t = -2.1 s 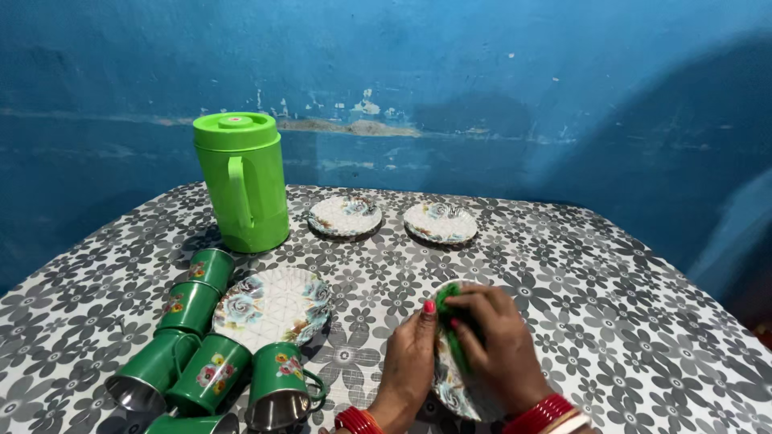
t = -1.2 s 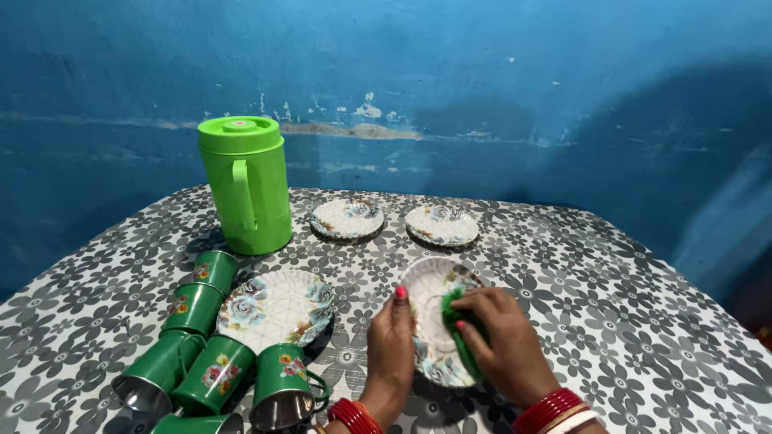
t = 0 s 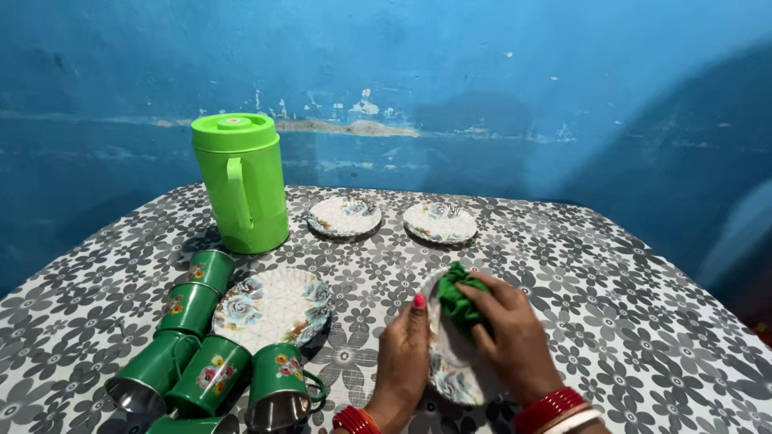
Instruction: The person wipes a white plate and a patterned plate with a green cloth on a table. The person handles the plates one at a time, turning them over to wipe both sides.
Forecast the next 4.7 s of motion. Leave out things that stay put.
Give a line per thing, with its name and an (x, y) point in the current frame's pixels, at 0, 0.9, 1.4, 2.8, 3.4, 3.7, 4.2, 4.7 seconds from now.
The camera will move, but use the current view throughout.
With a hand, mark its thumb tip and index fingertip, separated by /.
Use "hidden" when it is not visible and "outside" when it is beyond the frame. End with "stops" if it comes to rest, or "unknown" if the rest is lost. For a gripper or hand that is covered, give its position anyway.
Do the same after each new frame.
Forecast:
small white floral plate: (461, 336) (442, 320) (471, 345) (465, 335) (463, 356) (467, 344) (461, 338) (468, 363)
green cloth: (460, 297) (451, 305) (460, 297) (488, 306) (475, 300) (491, 312) (490, 308) (474, 305)
left hand: (415, 302)/(444, 318) (390, 298)/(420, 313) (424, 302)/(453, 326) (434, 314)/(440, 315) (434, 316)/(450, 332) (440, 318)/(455, 319) (430, 311)/(444, 323) (438, 319)/(448, 336)
right hand: (473, 327)/(459, 283) (458, 337)/(451, 301) (469, 320)/(462, 294) (488, 308)/(483, 273) (487, 321)/(465, 276) (488, 311)/(482, 277) (489, 309)/(484, 277) (481, 320)/(462, 278)

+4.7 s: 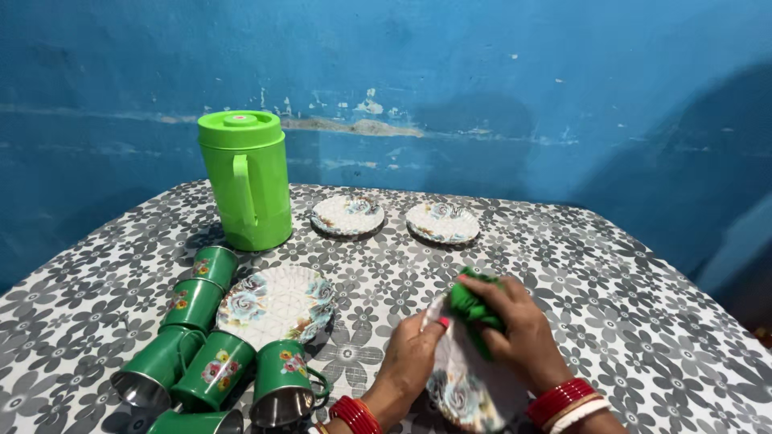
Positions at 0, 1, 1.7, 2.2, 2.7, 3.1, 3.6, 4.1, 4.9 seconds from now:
small white floral plate: (470, 363) (468, 348) (471, 352) (463, 340) (465, 352) (471, 361) (467, 344) stops
green cloth: (476, 305) (490, 312) (488, 309) (491, 312) (482, 306) (479, 306) (491, 311) stops
left hand: (441, 319)/(451, 336) (437, 314)/(451, 319) (441, 315)/(458, 320) (429, 306)/(441, 322) (433, 311)/(448, 331) (447, 320)/(454, 336) (439, 311)/(452, 316) (430, 309)/(447, 326) (432, 302)/(445, 321)
right hand: (484, 321)/(466, 279) (488, 313)/(480, 279) (488, 317)/(478, 278) (489, 311)/(485, 284) (486, 313)/(472, 276) (491, 327)/(469, 280) (488, 313)/(483, 279) stops

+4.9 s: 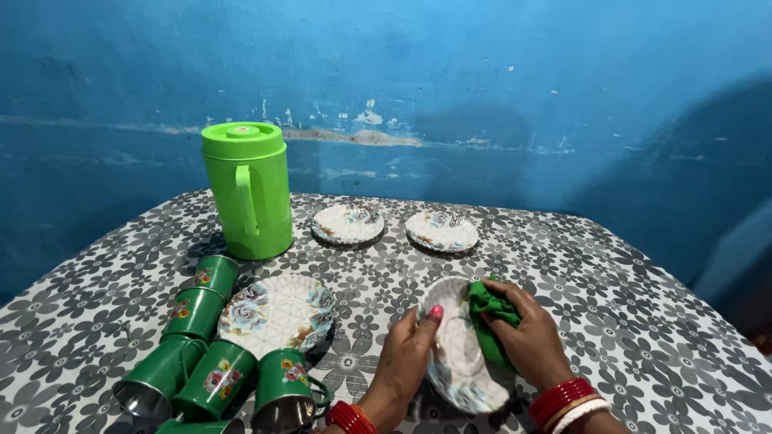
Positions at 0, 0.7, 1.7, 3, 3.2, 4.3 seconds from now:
small white floral plate: (464, 345) (471, 353) (451, 337) (451, 337) (472, 358) (458, 343)
green cloth: (492, 316) (489, 315) (472, 316) (436, 349) (454, 327) (474, 318)
left hand: (432, 308)/(446, 327) (436, 311)/(455, 324) (408, 297)/(426, 328) (397, 299)/(419, 332) (423, 306)/(450, 342) (407, 300)/(428, 337)
right hand: (490, 320)/(486, 286) (487, 319)/(481, 286) (490, 329)/(478, 297) (448, 371)/(431, 340) (469, 340)/(453, 314) (485, 331)/(477, 300)

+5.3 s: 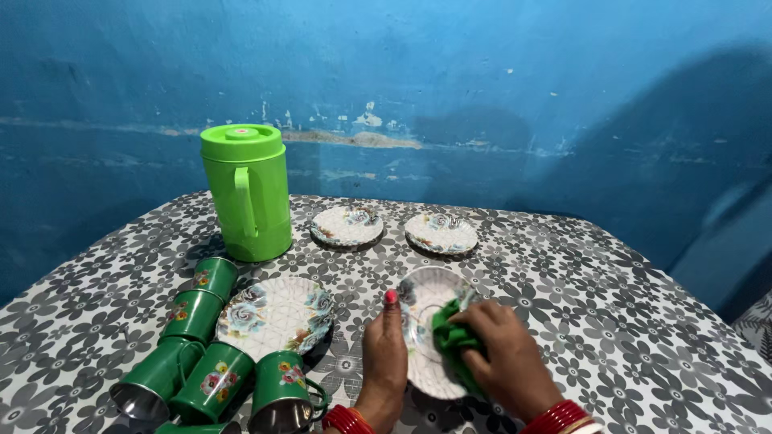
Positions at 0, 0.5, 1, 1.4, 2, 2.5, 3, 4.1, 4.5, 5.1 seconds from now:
small white floral plate: (440, 333) (470, 367) (443, 335) (468, 361) (459, 349) (449, 338) (465, 360) (490, 328) (455, 331) (463, 363)
green cloth: (455, 339) (456, 325) (435, 349) (459, 320) (436, 354) (462, 330) (445, 335) (535, 359) (544, 292) (460, 314)
left hand: (385, 299)/(407, 331) (423, 310)/(452, 341) (387, 298)/(407, 334) (420, 306)/(449, 345) (404, 302)/(430, 338) (393, 303)/(418, 336) (416, 311)/(448, 341) (438, 314)/(428, 333) (407, 296)/(422, 310) (424, 317)/(455, 336)
right hand: (467, 350)/(455, 317) (477, 343)/(461, 307) (452, 368)/(436, 337) (474, 338)/(463, 301) (445, 374)/(426, 343) (471, 340)/(461, 309) (455, 351)/(441, 319) (486, 323)/(456, 313) (548, 286)/(546, 268) (455, 332)/(455, 295)

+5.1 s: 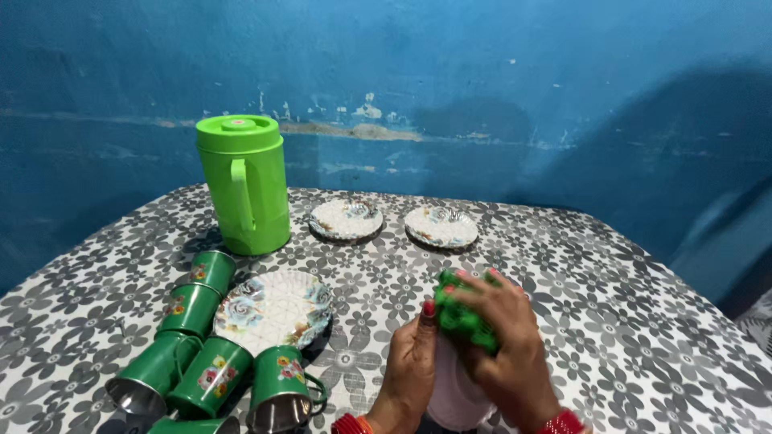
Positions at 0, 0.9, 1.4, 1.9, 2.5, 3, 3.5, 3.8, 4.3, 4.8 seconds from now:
green cloth: (462, 311) (500, 313) (463, 323) (470, 315) (503, 308) (489, 310) (454, 323) (491, 314) (482, 319) (494, 314)
left hand: (425, 314)/(457, 333) (418, 303)/(453, 324) (424, 311)/(457, 336) (419, 302)/(433, 336) (432, 305)/(461, 336) (408, 306)/(437, 331) (418, 307)/(450, 323) (411, 303)/(438, 333) (426, 299)/(446, 330) (426, 304)/(444, 313)
right hand: (457, 329)/(457, 292) (495, 299)/(489, 287) (455, 344)/(454, 304) (459, 324)/(460, 286) (494, 299)/(489, 283) (485, 305)/(480, 288) (443, 341)/(442, 294) (483, 303)/(478, 288) (473, 320)/(471, 286) (484, 309)/(479, 286)

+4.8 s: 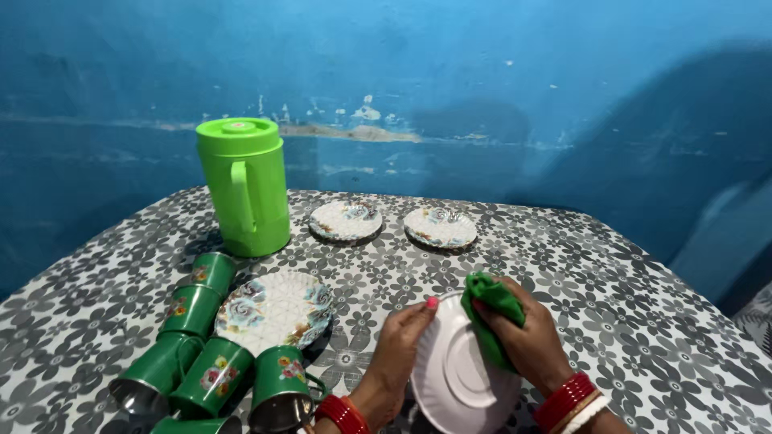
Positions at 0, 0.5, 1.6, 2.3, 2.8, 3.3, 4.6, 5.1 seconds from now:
small white floral plate: (467, 363) (443, 336) (427, 326) (428, 324) (449, 343) (428, 328) (443, 338) (431, 329)
green cloth: (492, 312) (479, 319) (447, 337) (456, 333) (459, 330) (442, 348) (463, 331) (443, 350)
left hand: (425, 303)/(443, 312) (390, 291)/(414, 300) (372, 285)/(396, 289) (373, 286)/(399, 291) (403, 297)/(427, 302) (372, 282)/(398, 289) (393, 300)/(415, 303) (380, 291)/(402, 290)
right hand: (482, 307)/(478, 285) (491, 301)/(481, 289) (452, 343)/(438, 313) (466, 341)/(449, 305) (472, 334)/(453, 299) (450, 361)/(431, 328) (474, 333)/(463, 302) (453, 360)/(433, 327)

